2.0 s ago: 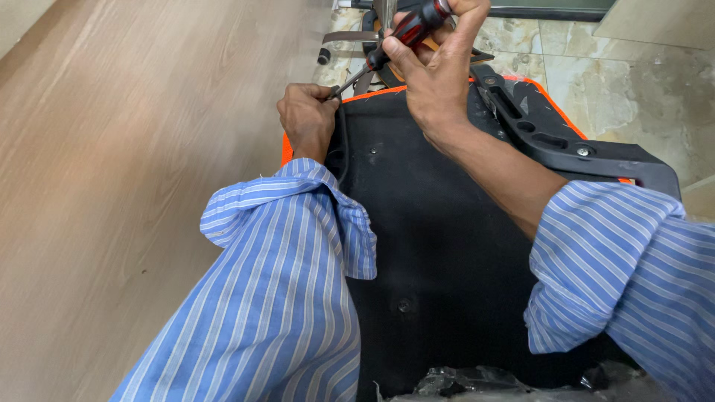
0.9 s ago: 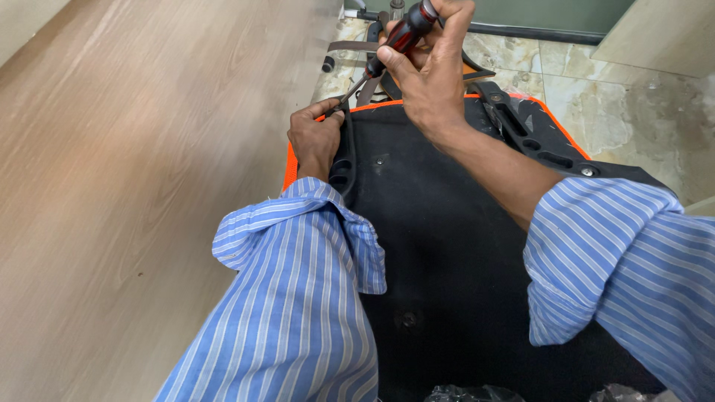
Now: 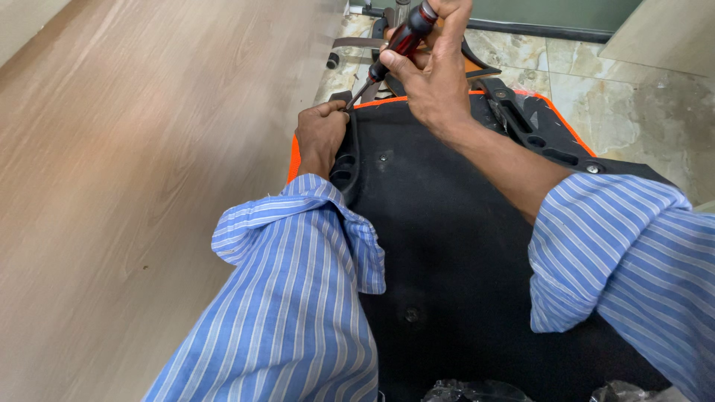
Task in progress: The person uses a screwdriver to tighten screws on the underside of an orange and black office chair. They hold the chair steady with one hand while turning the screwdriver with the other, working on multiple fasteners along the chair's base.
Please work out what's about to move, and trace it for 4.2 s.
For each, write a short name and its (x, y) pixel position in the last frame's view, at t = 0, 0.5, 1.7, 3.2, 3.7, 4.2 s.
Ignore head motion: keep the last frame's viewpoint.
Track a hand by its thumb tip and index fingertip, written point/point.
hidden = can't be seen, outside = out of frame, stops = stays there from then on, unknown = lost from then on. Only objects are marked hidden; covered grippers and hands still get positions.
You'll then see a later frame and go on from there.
red and black screwdriver: (390, 58) (387, 59) (383, 46) (369, 42) (373, 29) (375, 21)
black plastic armrest: (347, 160) (349, 159) (354, 160) (352, 164) (366, 156) (366, 159)
left hand: (343, 120)/(343, 103) (347, 116)/(340, 101) (348, 114)/(340, 103) (352, 134)/(336, 142) (364, 134)/(327, 153) (360, 135)/(325, 155)
right hand: (385, 55)/(424, 11) (381, 57)/(414, 13) (381, 46)/outside (364, 43)/(376, 19) (375, 10)/outside outside

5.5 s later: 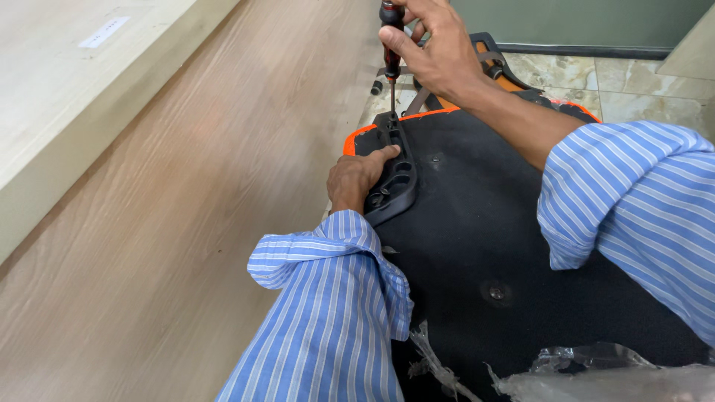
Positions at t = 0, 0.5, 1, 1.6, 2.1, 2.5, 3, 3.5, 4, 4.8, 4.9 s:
red and black screwdriver: (392, 58) (403, 50) (401, 51) (396, 52) (398, 51) (386, 49) (399, 50) (394, 52) (392, 48) (406, 42) (400, 43)
right hand: (389, 36)/(393, 5) (401, 17)/outside (404, 14)/outside (400, 13)/outside (402, 9)/outside (382, 7)/outside (401, 13)/outside (394, 24)/outside (385, 4)/outside (409, 10)/outside (402, 15)/outside

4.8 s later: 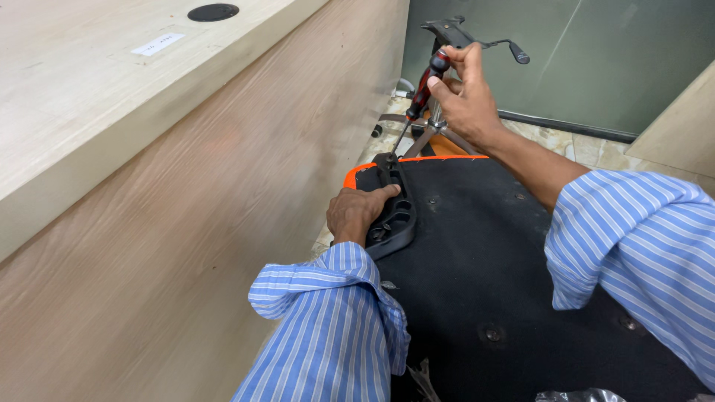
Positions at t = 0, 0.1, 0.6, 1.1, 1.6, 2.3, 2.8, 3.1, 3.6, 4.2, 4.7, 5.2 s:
red and black screwdriver: (420, 100) (415, 101) (400, 102) (405, 104) (418, 142) (449, 131) (457, 129) (462, 129) (463, 132) (460, 130) (457, 133) (456, 136)
small metal screw: (390, 162) (390, 162) (390, 162) (390, 162) (390, 162) (390, 162) (390, 162) (388, 159) (385, 154) (382, 148) (390, 156) (395, 162)
left hand: (398, 189)/(364, 200) (399, 190)/(363, 198) (399, 190)/(363, 199) (397, 191)/(362, 202) (400, 192)/(364, 202) (401, 186)/(364, 195) (401, 164)/(374, 140) (388, 165)/(386, 156) (389, 164)/(392, 155) (374, 154)/(374, 144) (382, 157)/(382, 149) (392, 170)/(388, 156)
right hand: (426, 74)/(445, 51) (420, 78)/(436, 51) (405, 70)/(403, 50) (415, 76)/(412, 50) (431, 129)/(443, 123) (474, 111)/(491, 106) (500, 106)/(517, 98) (506, 106)/(521, 102) (507, 108)/(517, 108) (504, 107)/(514, 109) (500, 110)/(511, 110) (495, 113)/(504, 116)

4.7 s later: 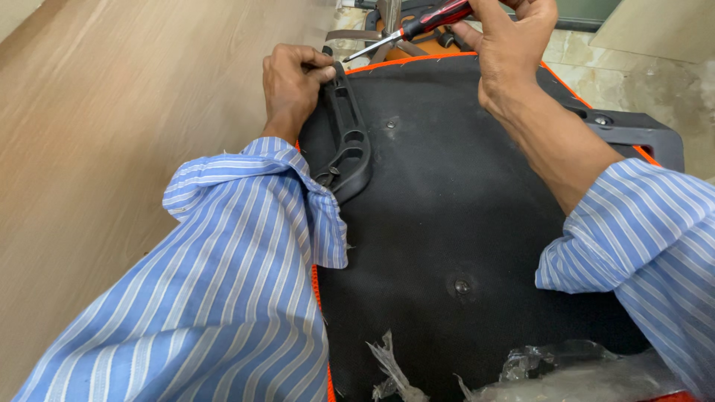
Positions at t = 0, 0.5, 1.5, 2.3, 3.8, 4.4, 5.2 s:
red and black screwdriver: (418, 27) (416, 32) (423, 47) (437, 79) (450, 132) (423, 78) (374, 3)
left hand: (328, 70)/(327, 58) (342, 85)/(335, 67) (341, 94)/(306, 90) (345, 101)/(307, 94) (345, 101)/(327, 77) (341, 74)/(329, 71) (335, 81)/(333, 68)
right hand: outside outside (476, 4)/(488, 5) (397, 13)/(401, 17) (345, 85)/(333, 71) (391, 37)/(384, 15) outside

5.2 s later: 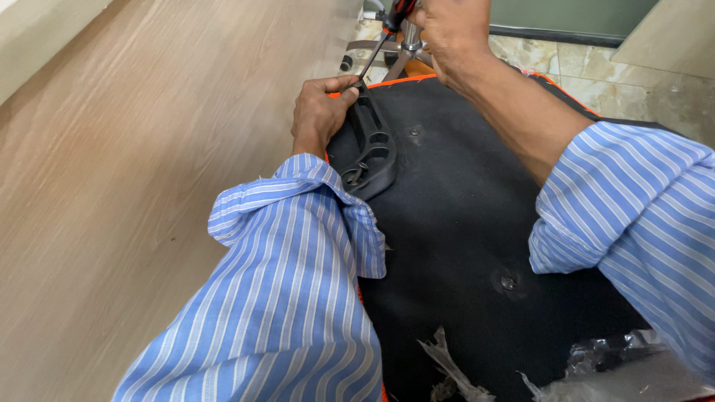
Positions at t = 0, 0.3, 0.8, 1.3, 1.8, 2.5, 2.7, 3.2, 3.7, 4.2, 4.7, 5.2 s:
red and black screwdriver: (392, 22) (390, 21) (385, 23) (386, 29) (384, 23) (373, 8) (374, 11) (364, 15) (367, 12) (362, 18) (376, 3) (360, 4)
right hand: outside/(422, 4) outside/(426, 11) outside/(406, 10) outside outside outside outside outside outside outside outside outside

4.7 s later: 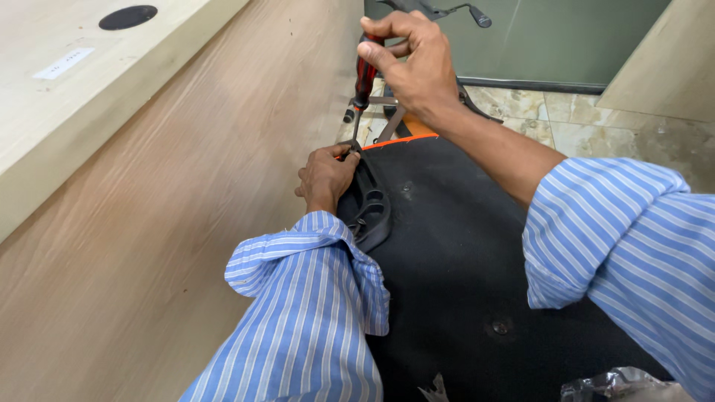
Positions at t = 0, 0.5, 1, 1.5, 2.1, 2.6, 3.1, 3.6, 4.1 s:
right hand: (366, 50)/(366, 25) (354, 57)/(350, 30) (361, 62)/(374, 31) (357, 51)/(360, 16) (362, 43)/(359, 35) (340, 52)/(340, 18) (344, 63)/(348, 27) (346, 54)/(353, 25) (345, 43)/(354, 31)

